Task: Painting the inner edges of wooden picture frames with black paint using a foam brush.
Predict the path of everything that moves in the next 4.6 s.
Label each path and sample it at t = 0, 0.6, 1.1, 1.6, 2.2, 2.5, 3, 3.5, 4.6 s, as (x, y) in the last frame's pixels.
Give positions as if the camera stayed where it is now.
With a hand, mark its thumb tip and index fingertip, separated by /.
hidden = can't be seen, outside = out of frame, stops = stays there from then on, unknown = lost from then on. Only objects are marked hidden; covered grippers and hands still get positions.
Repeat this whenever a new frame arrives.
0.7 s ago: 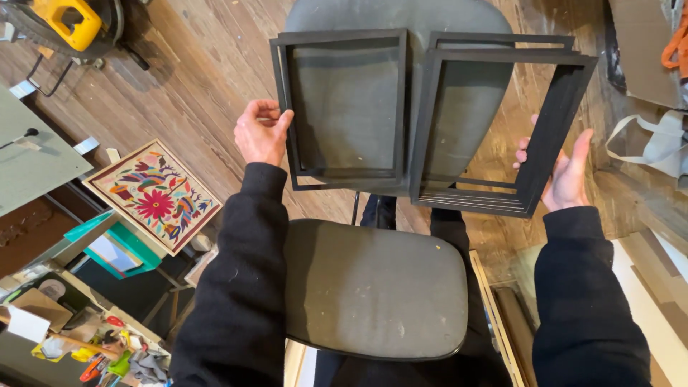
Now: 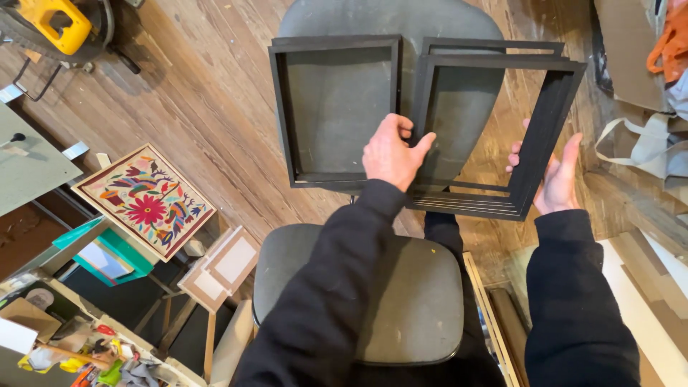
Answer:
black wooden picture frame: (490, 131) (480, 124) (348, 111) (342, 113) (342, 113) (342, 113) hidden hidden hidden
black wooden picture frame: hidden hidden (487, 131) (487, 131) (487, 130) (444, 123) (344, 116) (343, 113) hidden
black wooden picture frame: hidden hidden hidden hidden hidden (483, 128) (483, 128) (483, 128) (344, 117)
left hand: (430, 135)/(408, 128) (398, 134)/(387, 117) (290, 118)/(281, 105) (301, 121)/(285, 106) (425, 137)/(413, 125) (377, 134)/(362, 119) (291, 122)/(279, 112) (368, 133)/(354, 118) (288, 117)/(278, 107)

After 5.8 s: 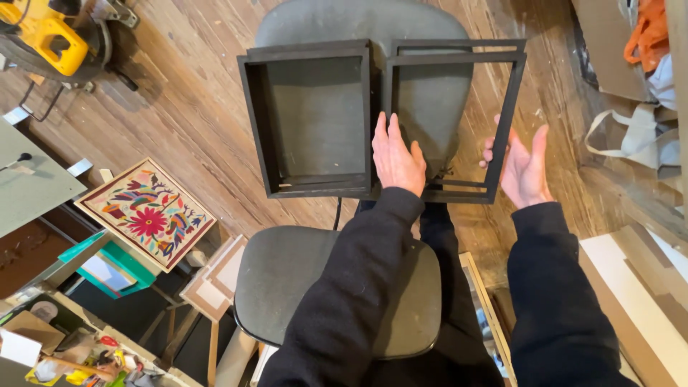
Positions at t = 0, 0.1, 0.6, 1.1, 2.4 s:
black wooden picture frame: (448, 127) (447, 127) (407, 116) (301, 118) (302, 125)
left hand: (415, 144)/(394, 116) (410, 143)/(393, 116) (335, 129)/(322, 107) (244, 128)/(230, 109) (427, 149)/(399, 120)
right hand: (550, 128)/(493, 117) (551, 127)/(492, 117) (529, 120)/(487, 112) (485, 136)/(489, 110) (504, 131)/(487, 119)

